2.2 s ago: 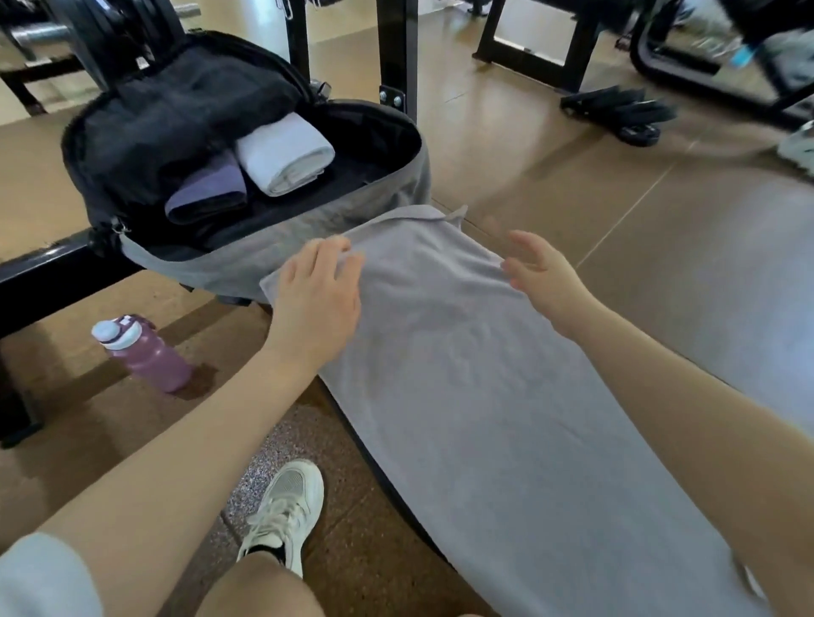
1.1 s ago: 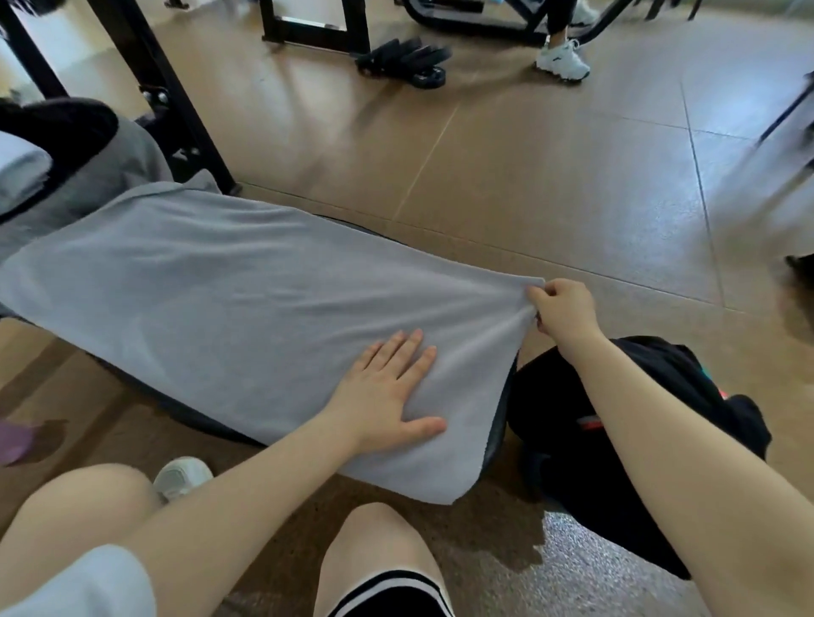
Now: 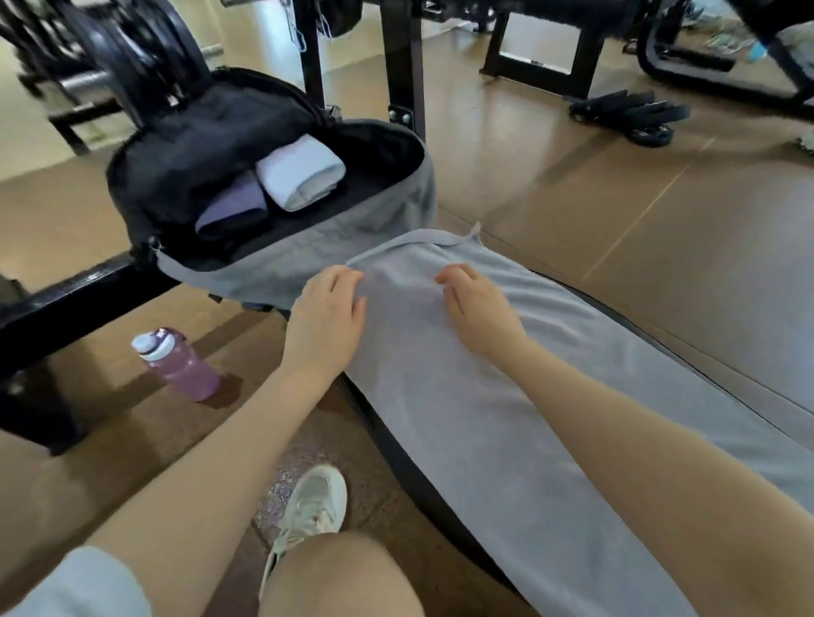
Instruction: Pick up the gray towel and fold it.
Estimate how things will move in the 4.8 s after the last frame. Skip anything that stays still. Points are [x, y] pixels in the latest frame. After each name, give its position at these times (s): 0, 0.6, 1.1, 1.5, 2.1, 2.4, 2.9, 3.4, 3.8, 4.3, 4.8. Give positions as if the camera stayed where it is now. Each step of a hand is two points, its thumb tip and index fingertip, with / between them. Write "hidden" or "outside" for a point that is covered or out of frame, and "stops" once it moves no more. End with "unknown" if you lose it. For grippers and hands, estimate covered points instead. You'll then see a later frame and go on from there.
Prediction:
gray towel: [521, 426] [484, 374] [512, 387] [608, 505] [608, 472] [599, 488] [626, 467] [669, 483] [673, 488] [667, 484] [659, 481]
left hand: [360, 299]/[353, 279] [329, 231]/[327, 242] [412, 283]/[408, 283] [690, 486]/[694, 502] outside [639, 409]/[643, 391] [624, 346]/[613, 312] [569, 503]/[549, 482] [536, 514]/[528, 484] [471, 464]/[484, 470] [488, 453]/[444, 447]
right hand: [448, 287]/[440, 281] [486, 203]/[474, 209] [528, 222]/[541, 209] [729, 362]/[738, 359] outside/[813, 476] [793, 459]/[791, 459] [801, 408]/outside [727, 566]/[720, 563] outside outside outside

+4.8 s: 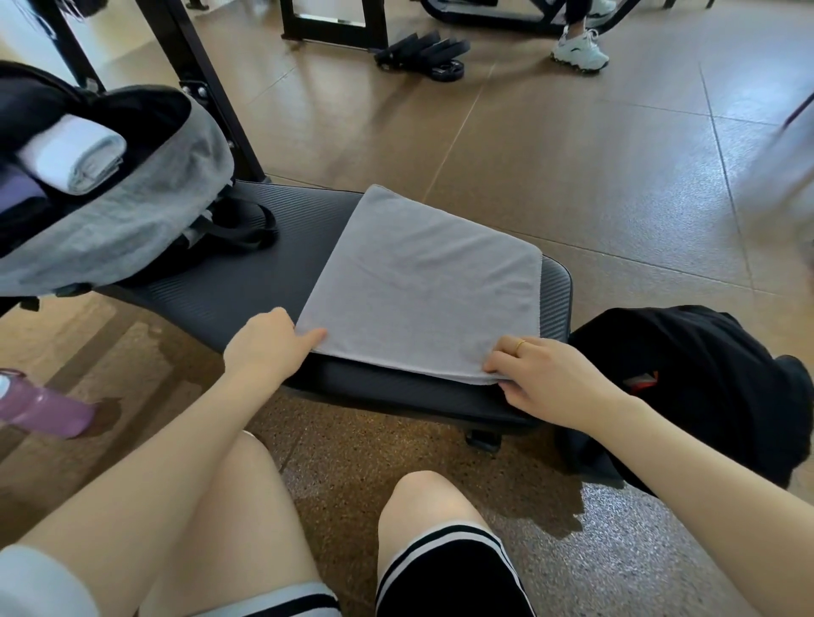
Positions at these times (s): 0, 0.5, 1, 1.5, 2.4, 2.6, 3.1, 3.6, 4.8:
gray towel: [426, 290] [430, 304] [429, 303] [441, 288] [446, 282] [447, 287] [454, 273] [447, 298] [421, 294]
left hand: [318, 325]/[285, 335] [279, 282]/[285, 279] [316, 244]/[321, 242] [370, 211]/[373, 215] [439, 274]/[432, 233] [439, 275]/[425, 253] [521, 342]/[512, 345] [443, 320]/[446, 325] [367, 274]/[350, 281]
right hand: [502, 384]/[496, 377] [484, 375]/[478, 380] [525, 310]/[526, 303] [516, 277]/[522, 261] [482, 274]/[479, 246] [526, 274]/[539, 263] [542, 263]/[552, 243] [500, 274]/[499, 271] [421, 317]/[426, 297]

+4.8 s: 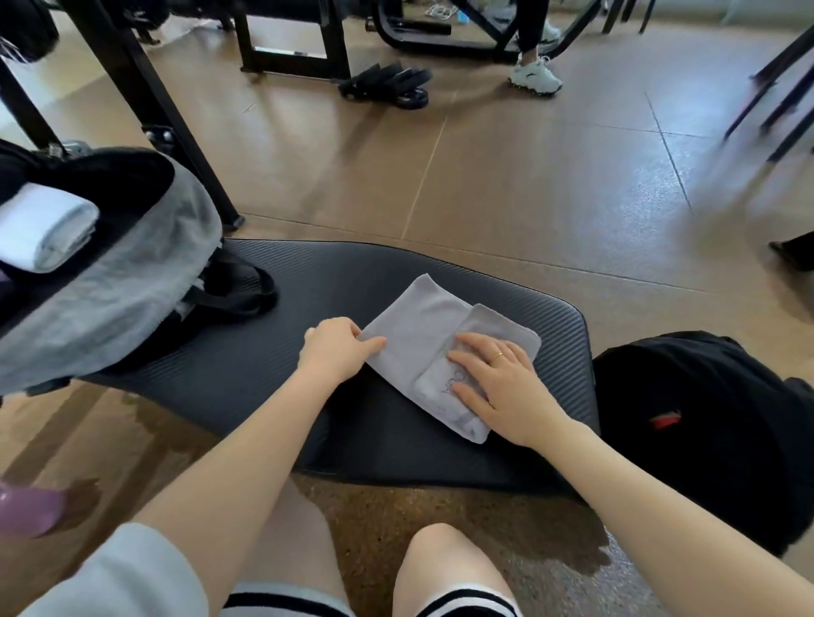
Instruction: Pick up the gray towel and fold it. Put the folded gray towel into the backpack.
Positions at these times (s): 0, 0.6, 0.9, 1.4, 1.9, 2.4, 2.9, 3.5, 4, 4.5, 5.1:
gray towel: [443, 354] [490, 367] [483, 370] [335, 380] [76, 350] [32, 234] outside outside hidden hidden hidden
gray backpack with black lining: [89, 261] [89, 261] [89, 261] [89, 261] [89, 261] outside outside outside [10, 237] stops
left hand: [382, 336]/[362, 343] [471, 397]/[476, 382] [459, 451]/[480, 401] [324, 422]/[307, 331] outside outside outside outside outside [101, 195]/[113, 181] [428, 303]/[446, 283]
right hand: [451, 384]/[447, 355] [521, 366]/[541, 342] [496, 447]/[472, 365] [363, 380]/[348, 345] [51, 331]/[27, 297] [25, 194]/[45, 207] outside/[19, 216] outside outside [165, 186]/[138, 185] [600, 347]/[587, 354]

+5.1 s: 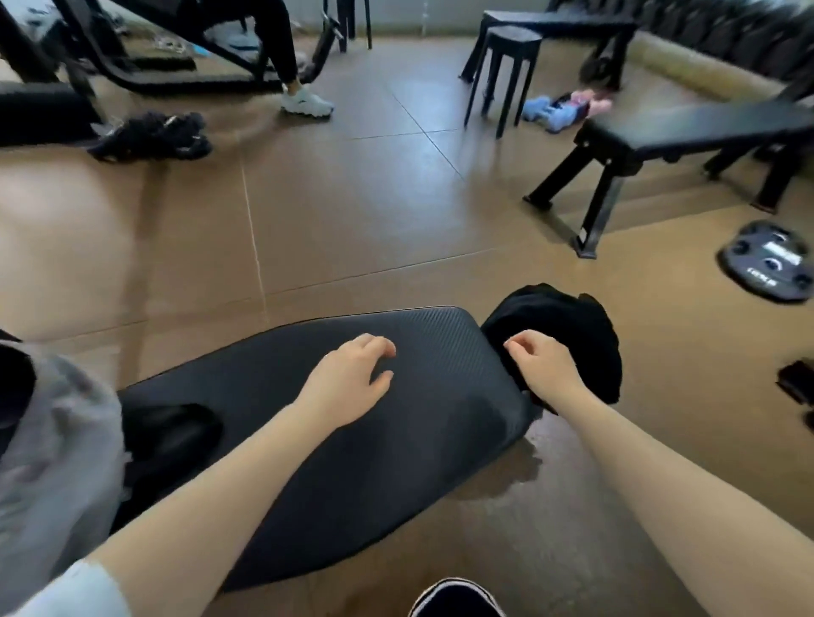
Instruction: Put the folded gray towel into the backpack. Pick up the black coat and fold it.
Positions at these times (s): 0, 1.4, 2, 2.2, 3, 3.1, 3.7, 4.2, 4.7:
black coat with orange panels: [562, 333] [515, 313] [397, 390] [396, 380] [404, 379] [402, 391] [404, 388] [371, 395] [370, 419]
left hand: [393, 367]/[394, 344] [417, 223]/[425, 222] [257, 331]/[246, 323] [275, 384]/[256, 350] [302, 329]/[307, 338] [289, 356]/[284, 350] [313, 475]/[295, 425] [254, 338]/[261, 347] [259, 404]/[268, 396]
right hand: [508, 339]/[500, 346] [465, 166]/[457, 161] [357, 322]/[350, 311] [398, 417]/[388, 383] [408, 279]/[400, 283] [407, 304]/[398, 294] [353, 403]/[354, 405] [353, 295]/[355, 306] [338, 378]/[345, 383]

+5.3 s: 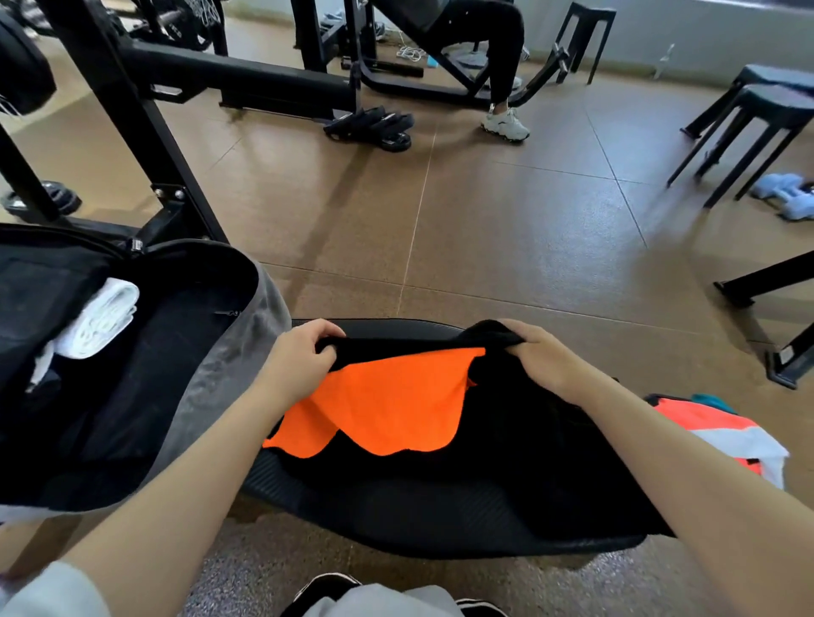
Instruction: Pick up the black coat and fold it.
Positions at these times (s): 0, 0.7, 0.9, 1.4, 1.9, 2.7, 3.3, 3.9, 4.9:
black coat with orange panels: [464, 413] [490, 400] [492, 405] [489, 355] [442, 406] [469, 407] [521, 415] [508, 479] [481, 442]
left hand: [328, 344]/[347, 338] [377, 307]/[378, 319] [377, 309]/[383, 318] [355, 266]/[386, 282] [414, 348]/[393, 301] [464, 287]/[473, 282] [499, 300]/[527, 317] [523, 454]/[588, 401] [450, 384]/[481, 336]
right hand: [501, 354]/[473, 335] [564, 364]/[555, 347] [610, 358]/[598, 350] [561, 287]/[563, 309] [448, 341]/[439, 341] [504, 396]/[511, 385] [605, 399]/[595, 399] [547, 392]/[527, 369] [561, 413]/[547, 414]

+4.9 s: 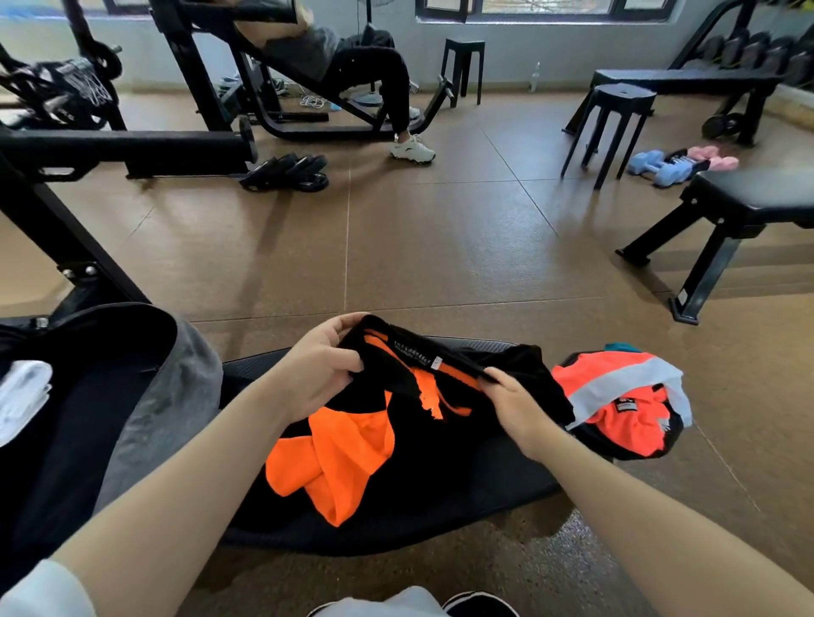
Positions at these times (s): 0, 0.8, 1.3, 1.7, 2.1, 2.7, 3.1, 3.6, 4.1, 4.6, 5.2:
black coat with orange panels: [407, 420] [549, 406] [808, 423] [588, 444] [447, 420] [414, 451] [411, 445] [391, 433] [400, 435] [405, 432] [410, 441]
left hand: [365, 373]/[382, 325] [584, 284]/[604, 288] [764, 281]/outside [476, 353]/[495, 348] [306, 385]/[315, 401] [380, 403]/[368, 373] [362, 384]/[344, 353] [321, 363]/[295, 339] [375, 444]/[372, 414] [334, 474]/[342, 469] [317, 494]/[321, 475]

